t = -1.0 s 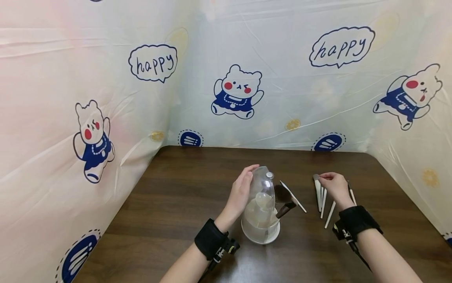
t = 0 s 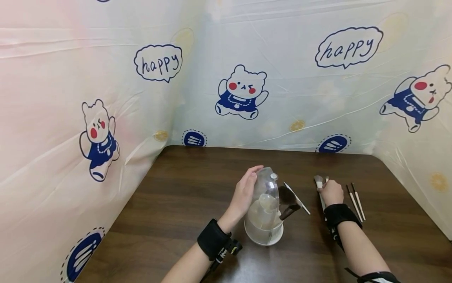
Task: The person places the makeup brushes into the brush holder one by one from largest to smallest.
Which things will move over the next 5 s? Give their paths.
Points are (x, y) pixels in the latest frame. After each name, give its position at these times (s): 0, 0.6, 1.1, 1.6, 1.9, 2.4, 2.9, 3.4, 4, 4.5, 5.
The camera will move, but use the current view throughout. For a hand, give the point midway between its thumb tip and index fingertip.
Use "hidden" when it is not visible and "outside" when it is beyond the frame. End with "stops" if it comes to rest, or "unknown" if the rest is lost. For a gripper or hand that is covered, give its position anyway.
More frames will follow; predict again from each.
large white powder brush: (321, 194) (319, 190) (322, 183) (324, 175) (321, 180) (314, 194) (303, 199) (300, 206) (288, 213) (286, 216) (285, 217)
right hand: (315, 191) (314, 192) (316, 181) (319, 172) (315, 177) (307, 192) (297, 198) (295, 203) (282, 211) (278, 216) (279, 222)

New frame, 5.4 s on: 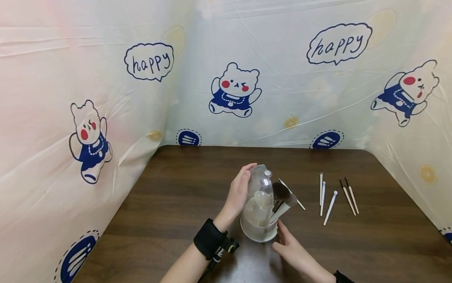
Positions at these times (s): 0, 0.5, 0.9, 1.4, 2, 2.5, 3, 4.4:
large white powder brush: (279, 214) (279, 210) (277, 205) (277, 204) hidden hidden hidden hidden
right hand: (270, 233) (269, 228) (269, 221) (269, 233) (270, 224) (267, 225) (275, 216) (333, 197)

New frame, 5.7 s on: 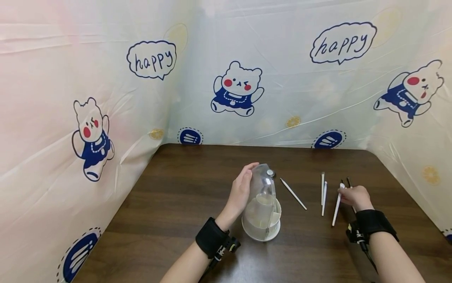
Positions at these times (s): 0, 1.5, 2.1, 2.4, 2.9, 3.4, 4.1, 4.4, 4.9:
lavender brush with rounded head: hidden (286, 195) (282, 207) stops

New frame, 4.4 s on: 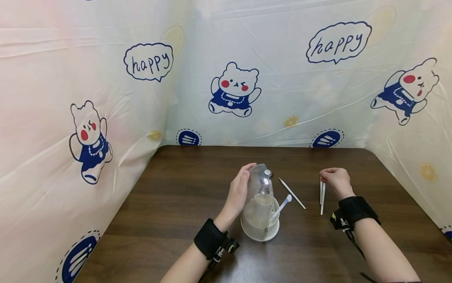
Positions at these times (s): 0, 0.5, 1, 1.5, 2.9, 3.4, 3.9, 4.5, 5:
long slim white brush: (321, 189) (321, 189) (319, 185) (320, 184) (327, 170) (334, 167) (327, 171) (304, 183) (288, 198)
right hand: (314, 174) (319, 181) (315, 183) (315, 186) (323, 170) (328, 167) (321, 170) (298, 182) (283, 198)

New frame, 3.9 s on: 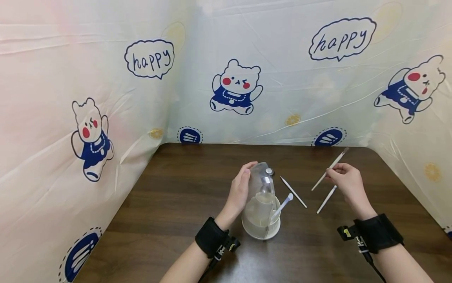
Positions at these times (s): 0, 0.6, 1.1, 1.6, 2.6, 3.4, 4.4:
long slim white brush: (329, 170) (306, 182) (290, 197) (284, 203) (279, 205) (279, 204) (274, 195)
right hand: (323, 169) (299, 181) (284, 196) (278, 207) (274, 216) (268, 223) (271, 213)

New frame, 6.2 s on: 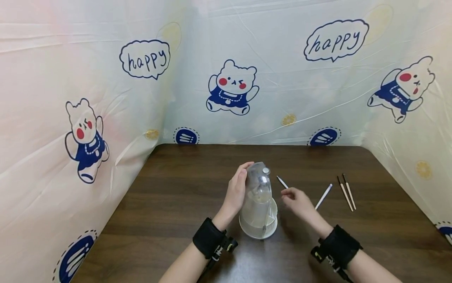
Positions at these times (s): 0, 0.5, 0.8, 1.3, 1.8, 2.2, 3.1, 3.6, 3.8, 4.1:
small lavender brush: (323, 197) (323, 197) (323, 197) (323, 198) (324, 201) (328, 203) (302, 188) (281, 196) (278, 203) (277, 207)
right hand: (277, 197) (307, 183) (322, 186) (324, 193) (323, 195) (325, 194) (299, 175) (279, 187) (275, 194) (273, 201)

